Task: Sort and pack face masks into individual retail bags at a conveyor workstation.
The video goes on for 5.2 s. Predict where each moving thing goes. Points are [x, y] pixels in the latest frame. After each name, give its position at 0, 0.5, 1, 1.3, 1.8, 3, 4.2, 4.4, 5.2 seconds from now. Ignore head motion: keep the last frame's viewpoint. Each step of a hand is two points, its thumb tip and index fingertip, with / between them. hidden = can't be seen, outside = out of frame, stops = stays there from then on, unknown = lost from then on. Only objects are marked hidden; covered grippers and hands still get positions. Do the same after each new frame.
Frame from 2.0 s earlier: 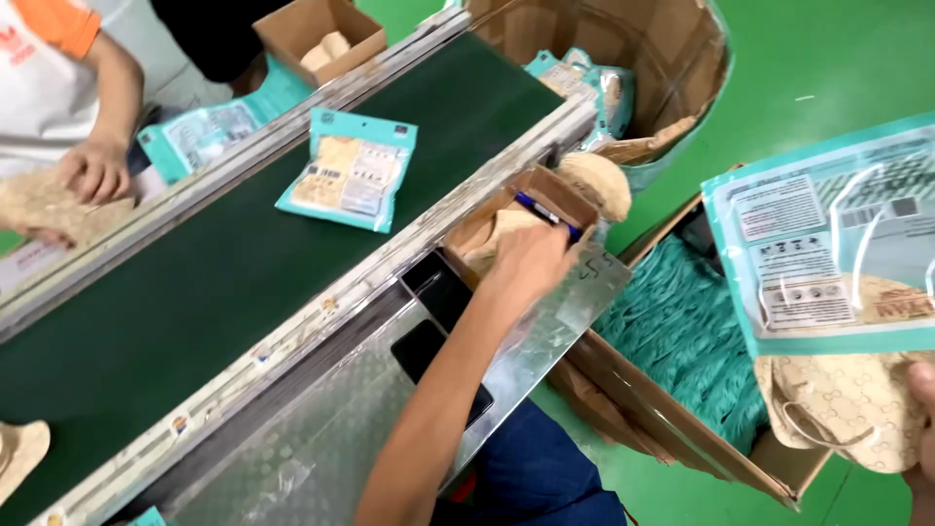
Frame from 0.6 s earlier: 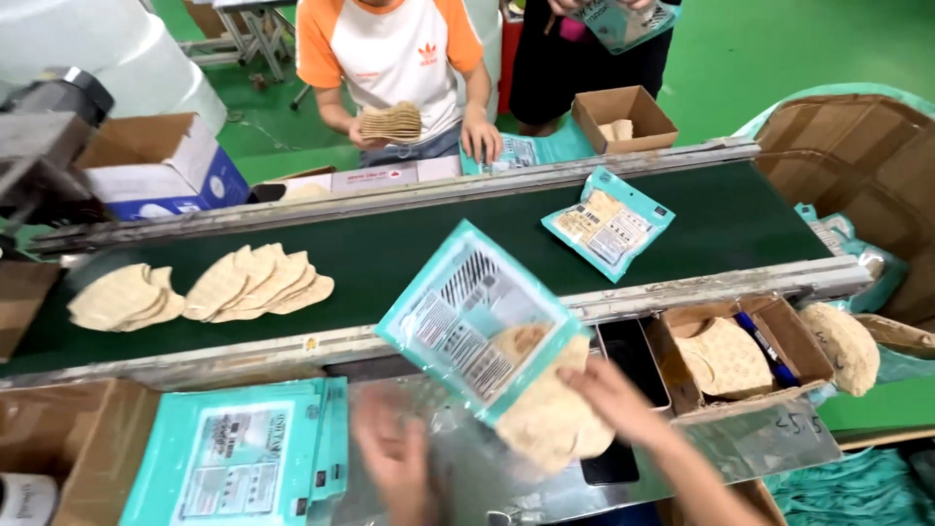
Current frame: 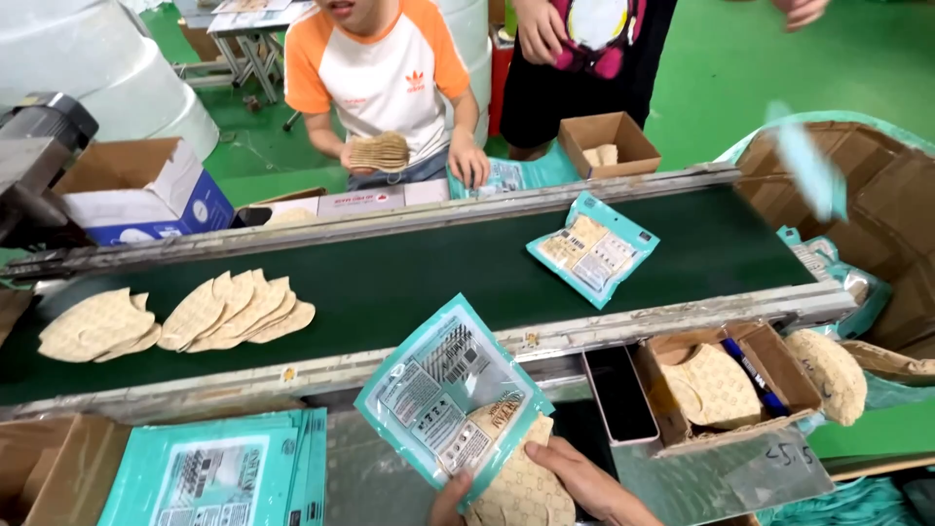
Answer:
teal retail mask bag: [450, 397] [462, 398] [467, 417] [467, 410] [453, 402] [434, 436] [492, 387] [492, 390] [497, 374]
stack of beige face masks: [514, 470] [525, 464] [536, 476] [549, 470] [531, 465] [515, 487] [530, 459] [508, 463] [518, 439]
left hand: [462, 470]/[478, 428] [484, 469]/[484, 432] [512, 503]/[508, 452] [493, 468]/[444, 422] [505, 445]/[492, 415] [499, 457]/[496, 439] [513, 464]/[491, 432] [449, 438]/[454, 416] [491, 434]/[486, 412]
right hand: [532, 444]/[509, 446] [541, 436]/[522, 446] [559, 458]/[544, 453] [561, 441]/[541, 442] [524, 452]/[518, 439] [509, 448]/[538, 460] [534, 460]/[543, 440] [530, 481]/[539, 471] [534, 457]/[528, 418]

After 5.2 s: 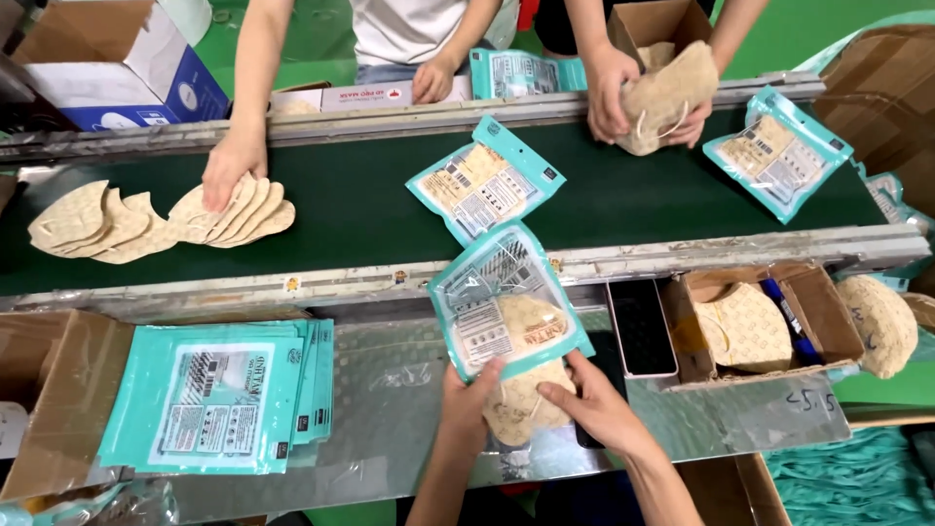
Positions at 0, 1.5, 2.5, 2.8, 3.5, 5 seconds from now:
teal retail mask bag: [507, 304] [529, 314] [514, 307] [457, 328] [549, 410] [542, 452]
stack of beige face masks: [526, 368] [550, 304] [531, 296] [458, 313] [534, 422] [536, 461]
left hand: [498, 362]/[494, 341] [510, 395]/[505, 413] [515, 393]/[513, 410] [491, 381]/[505, 379] [491, 383]/[493, 357] [491, 448]/[485, 446]
right hand: [541, 386]/[537, 348] [541, 367]/[535, 358] [530, 357]/[527, 347] [569, 363]/[565, 338] [590, 387]/[582, 378] [577, 444]/[577, 422]

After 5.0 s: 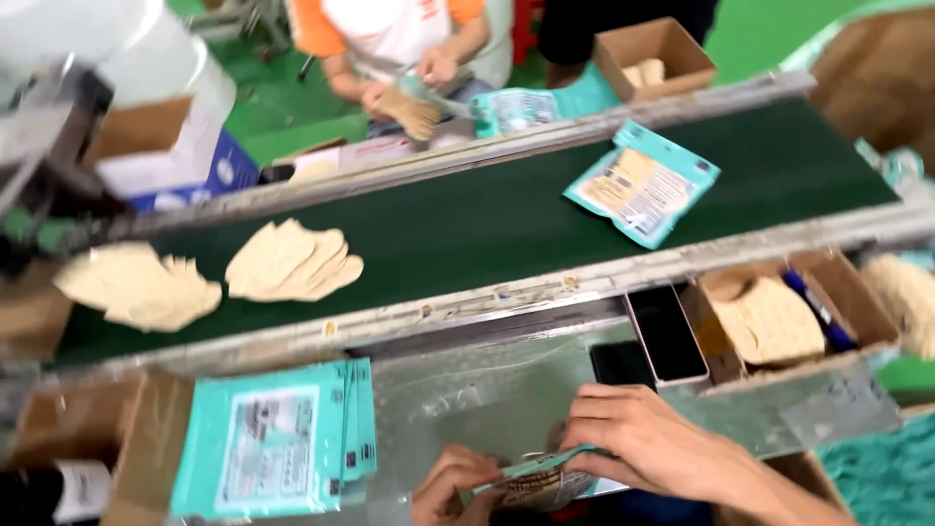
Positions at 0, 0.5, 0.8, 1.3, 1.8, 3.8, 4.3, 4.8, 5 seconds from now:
teal retail mask bag: [544, 482] [530, 475] [522, 472] [521, 452] [595, 411] [723, 402] [730, 387] [663, 316] [625, 345]
stack of beige face masks: [538, 491] [518, 488] [508, 486] [511, 462] [582, 422] [698, 406] [703, 391] [636, 337] [604, 358]
right hand: [571, 471]/[570, 448] [658, 412]/[656, 406] [572, 421]/[559, 383] [553, 414]/[547, 407] [633, 382]/[627, 375] [783, 367]/[782, 366] [793, 348]/[786, 340] [714, 259]/[710, 254] [675, 293]/[672, 284]

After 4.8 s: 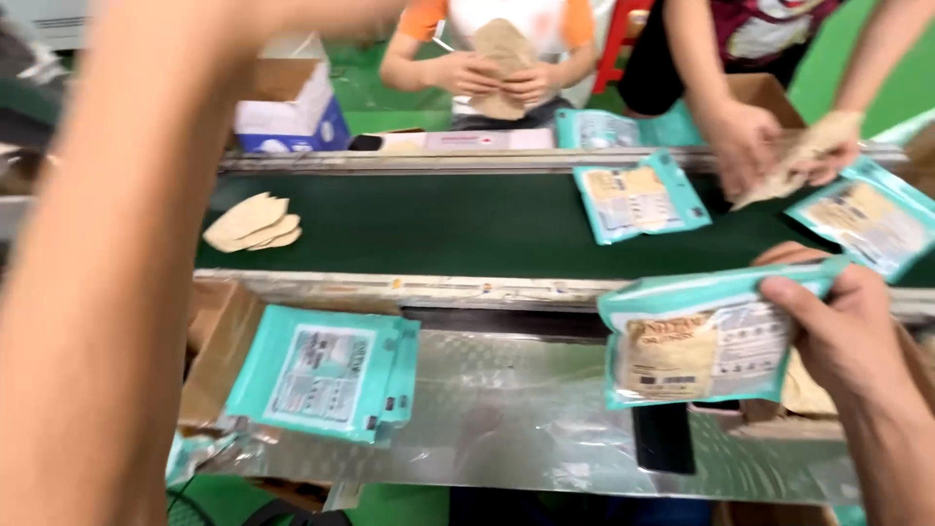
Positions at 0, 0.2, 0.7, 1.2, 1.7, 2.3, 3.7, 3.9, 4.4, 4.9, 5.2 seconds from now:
teal retail mask bag: [709, 336] [666, 358] [627, 391] [625, 426] [622, 442] [628, 450] [619, 458] [616, 455] [616, 460] stops
stack of beige face masks: [679, 351] [644, 367] [609, 396] [620, 436] [621, 450] hidden hidden [619, 457] hidden hidden hidden
left hand: [450, 84]/[428, 44] [546, 326]/[552, 257] [569, 360]/[570, 345] [612, 411]/[604, 406] [613, 430]/[609, 427] [617, 432]/[608, 426] [615, 439]/[604, 429] [613, 437]/[601, 426] [611, 450]/[596, 438] [624, 463]/[609, 450] [624, 467]/[610, 453]
right hand: [768, 291]/[764, 286] [723, 319]/[721, 310] [681, 368]/[676, 366] [626, 415]/[633, 394] [634, 432]/[636, 414] [634, 444]/[638, 423] [634, 445]/[641, 428] [639, 444]/[643, 427] [639, 458]/[648, 440] [632, 460]/[642, 443] [648, 467]/[657, 447]

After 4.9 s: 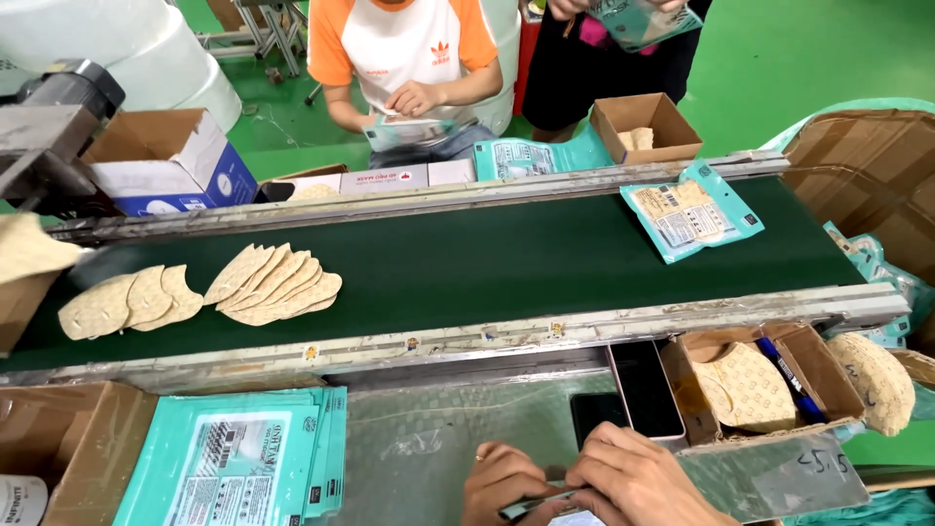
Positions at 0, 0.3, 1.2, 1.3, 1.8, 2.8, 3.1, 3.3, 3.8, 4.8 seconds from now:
teal retail mask bag: [552, 510] [558, 510] [530, 505] [532, 504] [520, 497] [586, 475] [592, 493] [579, 509] [560, 497] [522, 389]
stack of beige face masks: hidden hidden hidden hidden [521, 508] [564, 483] [571, 498] hidden hidden [513, 414]
left hand: [566, 503]/[550, 491] [566, 510]/[551, 498] [538, 497]/[530, 490] [538, 502]/[530, 490] [535, 491]/[527, 476] [518, 455]/[519, 454] [540, 464]/[538, 458] [571, 480]/[568, 471] [507, 499]/[504, 486] [456, 411]/[466, 393]
right hand: [573, 503]/[582, 483] [590, 508]/[597, 484] [623, 498]/[633, 477] [624, 498]/[634, 476] [638, 481]/[652, 469] [630, 485]/[622, 459] [644, 491]/[634, 459] [611, 504]/[605, 472] [618, 511]/[619, 494] [574, 444]/[566, 417]

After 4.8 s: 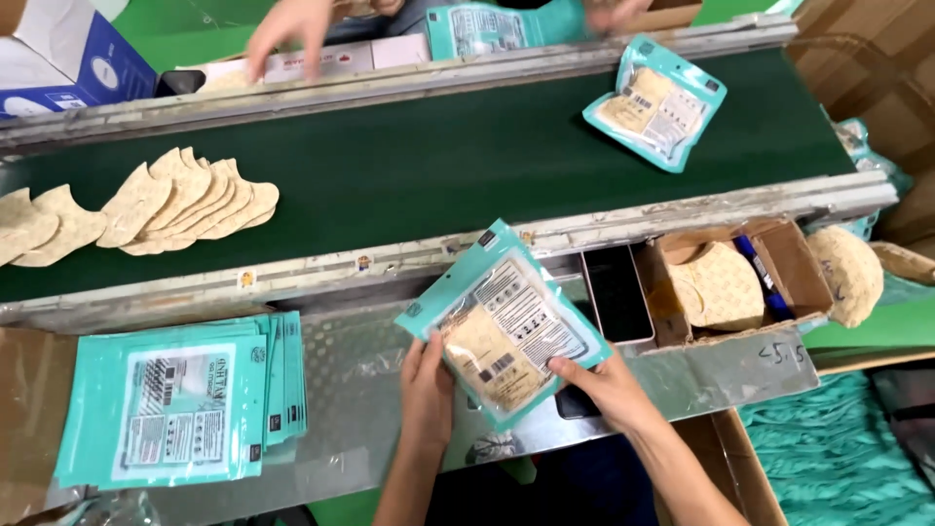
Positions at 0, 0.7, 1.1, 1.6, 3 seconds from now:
teal retail mask bag: [504, 324] [629, 206] stops
stack of beige face masks: [494, 348] [619, 207] stops
left hand: [431, 338]/[442, 317] [347, 377]/[345, 353] [265, 319]/[244, 296] [434, 369]/[425, 356] [379, 390]/[374, 369]
right hand: [554, 364]/[546, 337] [554, 354]/[539, 336] [502, 414]/[489, 397] [461, 405]/[460, 401] [552, 400]/[533, 382]

